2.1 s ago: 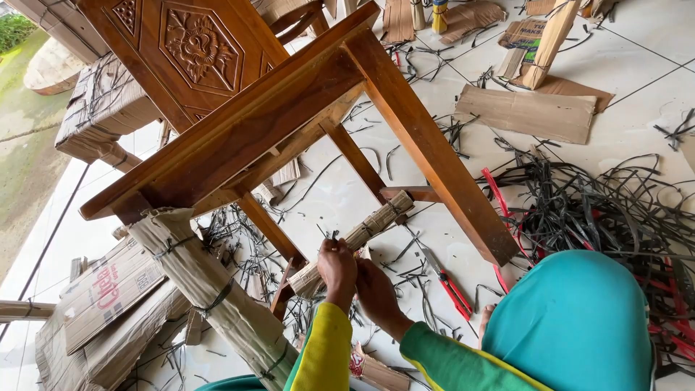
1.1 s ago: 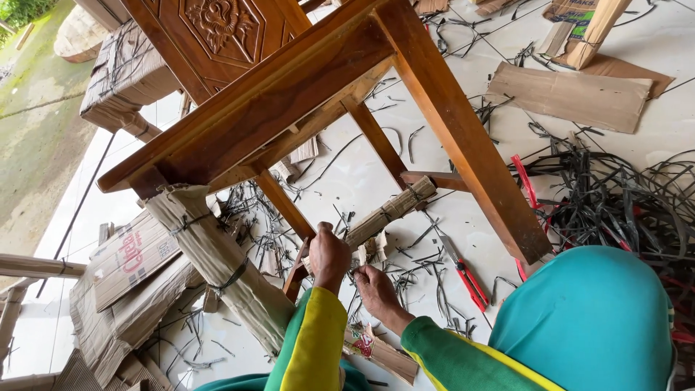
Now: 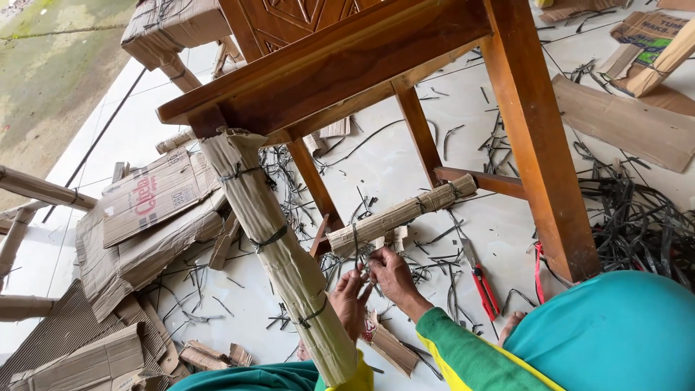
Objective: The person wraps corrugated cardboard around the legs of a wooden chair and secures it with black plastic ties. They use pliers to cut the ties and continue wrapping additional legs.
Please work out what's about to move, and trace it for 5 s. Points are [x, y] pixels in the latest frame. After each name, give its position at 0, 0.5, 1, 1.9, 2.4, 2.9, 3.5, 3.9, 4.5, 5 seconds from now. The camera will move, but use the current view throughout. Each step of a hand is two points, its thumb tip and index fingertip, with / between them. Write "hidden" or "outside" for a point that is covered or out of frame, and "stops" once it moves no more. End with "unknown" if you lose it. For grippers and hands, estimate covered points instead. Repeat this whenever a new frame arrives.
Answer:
black plastic tie: [357, 252] [348, 248] [351, 242] [353, 237] [348, 236] [348, 242] [351, 244] [352, 241] [339, 244] [335, 241]
left hand: [355, 273]/[356, 276] [348, 267]/[346, 271] [365, 262]/[368, 265] [384, 254]/[390, 258] [340, 237]/[337, 241] [347, 240]/[344, 245] [342, 236]/[342, 238] [343, 238]/[348, 239] [325, 230]/[317, 224] [325, 230]/[321, 228]
right hand: [366, 259]/[366, 263] [370, 254]/[373, 267] [358, 256]/[358, 257] [365, 243]/[365, 244] [361, 248]/[354, 242] [343, 257]/[346, 244] [359, 247]/[353, 251] [355, 244]/[352, 244] [348, 257]/[346, 267] [350, 258]/[346, 265]

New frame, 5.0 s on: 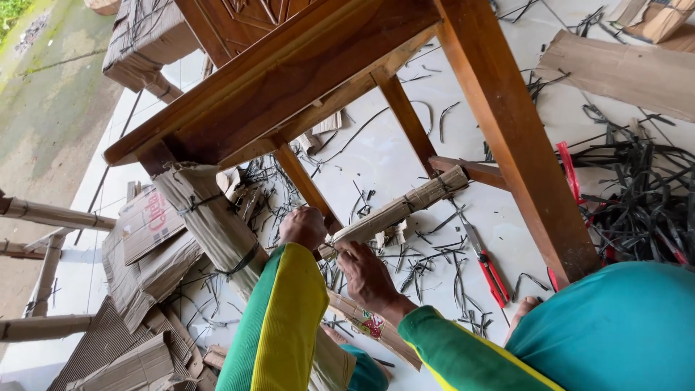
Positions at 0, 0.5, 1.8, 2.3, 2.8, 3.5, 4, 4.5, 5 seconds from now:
black plastic tie: [329, 243] [334, 242] [338, 248] [334, 245] [336, 245] [344, 242] [345, 241] [342, 243] [340, 248]
left hand: [319, 232]/[317, 230] [321, 230]/[323, 238] [340, 233]/[354, 226] [340, 223]/[341, 221] [336, 228]/[338, 227] [342, 238]/[340, 244] [345, 242]/[344, 241] [342, 246]/[340, 246] [339, 250]/[338, 252]
right hand: [341, 261]/[339, 267] [335, 252]/[337, 264] [334, 258]/[339, 267] [339, 258]/[341, 268] [341, 263]/[340, 268] [344, 246]/[345, 249] [345, 248]/[348, 242] [342, 250]/[342, 248] [342, 250]/[343, 251]

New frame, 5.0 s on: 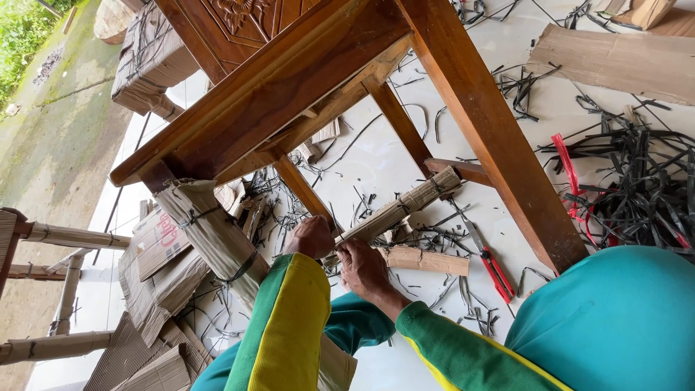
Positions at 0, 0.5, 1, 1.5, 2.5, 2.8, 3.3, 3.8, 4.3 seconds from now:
red utility knife: [491, 264] [491, 264] [491, 264] [491, 264] [489, 265] [484, 255] [436, 271] [379, 272] [365, 277]
left hand: [335, 253]/[334, 254] [314, 237]/[317, 240] [326, 232]/[327, 243] [336, 244]/[317, 220] [351, 258]/[335, 265] [353, 269]/[355, 272] [336, 268]/[347, 269] [345, 281]/[348, 294] [349, 283]/[345, 301]
right hand: [337, 252]/[339, 253] [348, 262]/[343, 266] [361, 285]/[349, 265] [372, 303]/[374, 317] [484, 291]/[498, 289] [480, 283]/[489, 278] [438, 285]/[439, 275] [387, 273]/[386, 266] [374, 277]/[368, 273]

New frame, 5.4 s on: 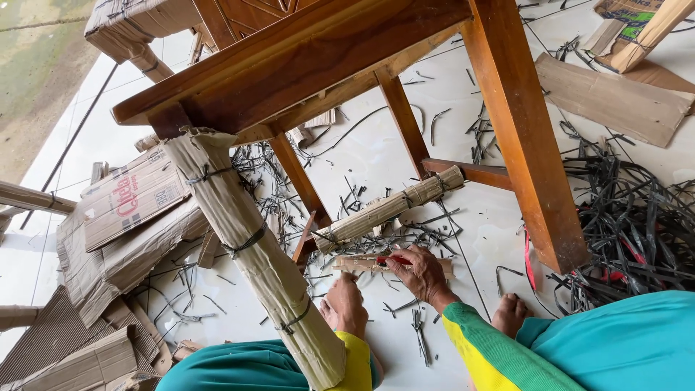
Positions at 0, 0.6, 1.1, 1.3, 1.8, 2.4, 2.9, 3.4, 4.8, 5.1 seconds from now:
carved wooden chair: [320, 67] [320, 67] [320, 67] [320, 67] [320, 67] [320, 67] [320, 67] [316, 63] [309, 67] [285, 62]
red utility knife: [384, 261] [384, 237] [368, 240] [369, 242] [357, 258] [392, 258] [416, 258] [464, 255] [464, 269] [464, 269]
left hand: [352, 276]/[356, 278] [364, 237]/[342, 233] [325, 234]/[320, 233] [327, 223]/[323, 225] [330, 235]/[330, 239] [337, 228]/[337, 229] [399, 275]/[400, 262] [289, 252]/[241, 241] [300, 305]/[253, 299] [275, 295]/[235, 289]
right hand: [389, 261]/[391, 257] [399, 243]/[397, 262] [376, 255]/[376, 273] [375, 256]/[375, 273] [363, 272]/[365, 285] [358, 288]/[346, 280] [409, 271]/[407, 268] [457, 275]/[462, 273] [509, 164]/[518, 187] [484, 165]/[497, 189]

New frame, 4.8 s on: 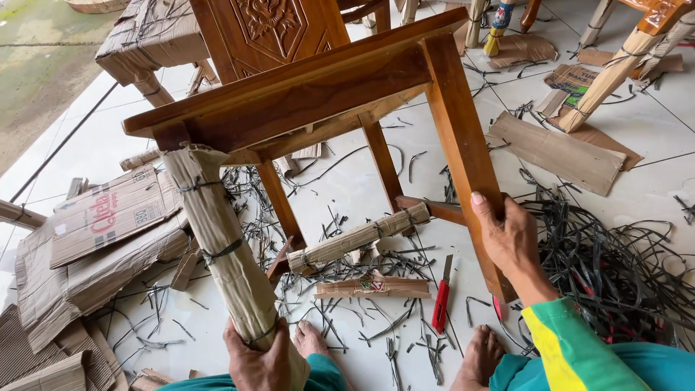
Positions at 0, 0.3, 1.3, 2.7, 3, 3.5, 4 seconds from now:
carved wooden chair: [306, 106] [284, 101] [263, 101] [319, 129] [286, 93] stops
short cardboard strip with red print: [372, 288] [372, 288] [372, 288] [372, 288] [366, 288] [372, 307] [360, 287]
left hand: [282, 320]/[235, 314] [259, 309]/[219, 303] [223, 298]/[179, 292] [240, 355]/[213, 355] [281, 383]/[260, 383] [329, 387]/[312, 363] outside
right hand: [475, 197]/[483, 218] [454, 196]/[466, 219] [418, 206]/[429, 211] [377, 255]/[388, 228] [366, 301]/[367, 281] [377, 315]/[379, 311] [368, 321]/[379, 310]

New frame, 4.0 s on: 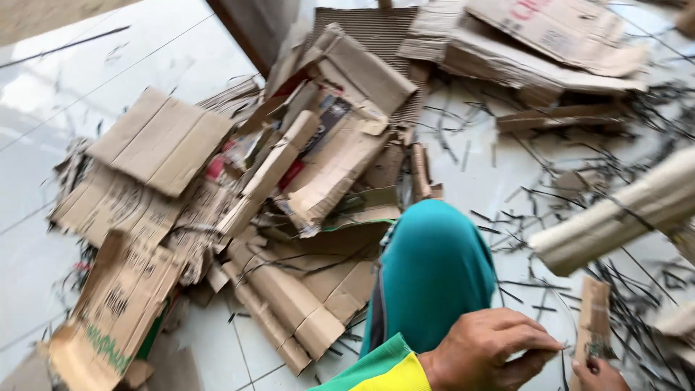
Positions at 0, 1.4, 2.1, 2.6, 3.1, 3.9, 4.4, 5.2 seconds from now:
short cardboard strip with red print: [593, 326] [588, 363] outside outside hidden hidden hidden hidden
long folded cardboard piece: [268, 174] [321, 119] [310, 114] [435, 60] [519, 134] outside hidden hidden
left hand: [553, 352]/[561, 344] [294, 177]/[292, 183] [283, 159]/[280, 154] outside unknown
right hand: [571, 356]/[584, 364] outside outside outside unknown

